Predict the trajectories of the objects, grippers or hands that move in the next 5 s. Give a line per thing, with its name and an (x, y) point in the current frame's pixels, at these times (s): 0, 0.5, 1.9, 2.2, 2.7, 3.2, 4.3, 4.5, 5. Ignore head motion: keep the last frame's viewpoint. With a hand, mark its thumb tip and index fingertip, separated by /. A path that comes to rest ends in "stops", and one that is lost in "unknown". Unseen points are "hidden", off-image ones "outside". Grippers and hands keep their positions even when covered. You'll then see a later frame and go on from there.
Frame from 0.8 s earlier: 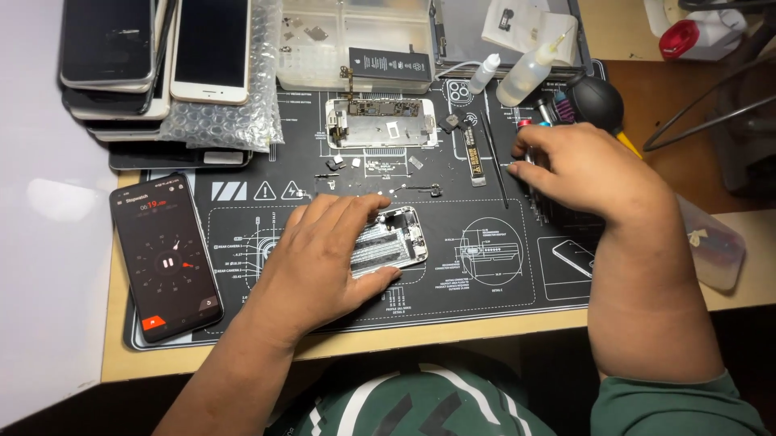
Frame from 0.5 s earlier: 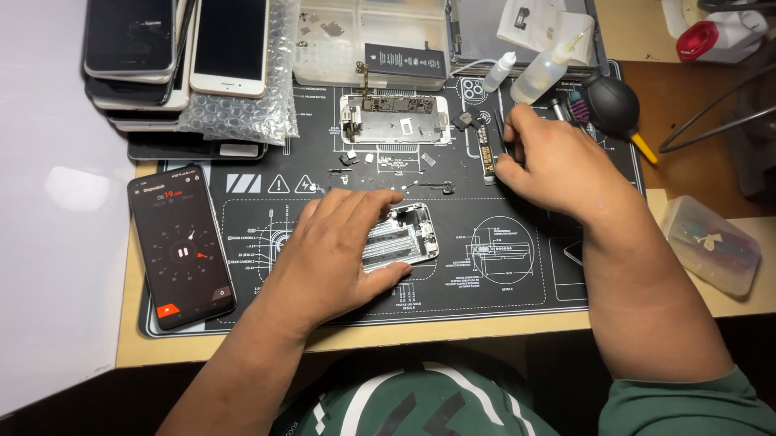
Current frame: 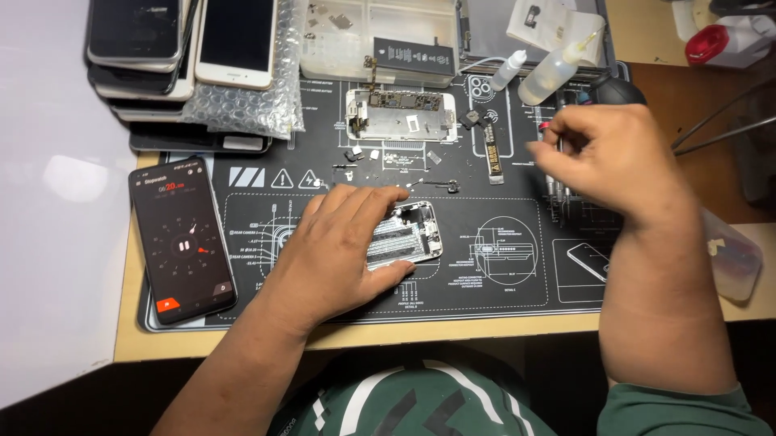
black tweezers: hidden hidden (484, 213) (482, 215) (482, 215) (480, 218) (481, 221) (485, 215) (536, 122)
right hand: (539, 149)/(554, 150) (552, 137)/(541, 135) (464, 234)/(456, 227) (463, 237)/(451, 227) (466, 235)/(454, 226) (462, 238)/(448, 230) (463, 240)/(451, 234) (468, 234)/(455, 228) (510, 124)/(510, 130)

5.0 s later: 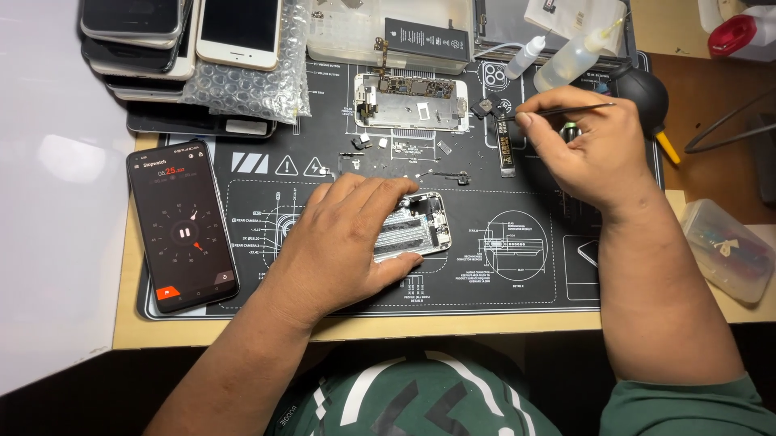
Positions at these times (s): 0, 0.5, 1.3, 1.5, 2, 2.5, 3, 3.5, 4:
black tweezers: (558, 111) (551, 115) (542, 144) stops
red-capped precision screwdriver: (561, 148) (561, 148) (561, 148) (561, 148) (561, 148) (595, 98) (484, 197) (477, 200) (474, 209)
right hand: (527, 113)/(525, 120) (520, 123)/(519, 117) (530, 171)/(532, 127) (566, 128)/(555, 94) (574, 134)/(575, 144) (594, 99)/(594, 83) (491, 201)/(482, 156) (482, 208)/(469, 165) (470, 215)/(458, 186)

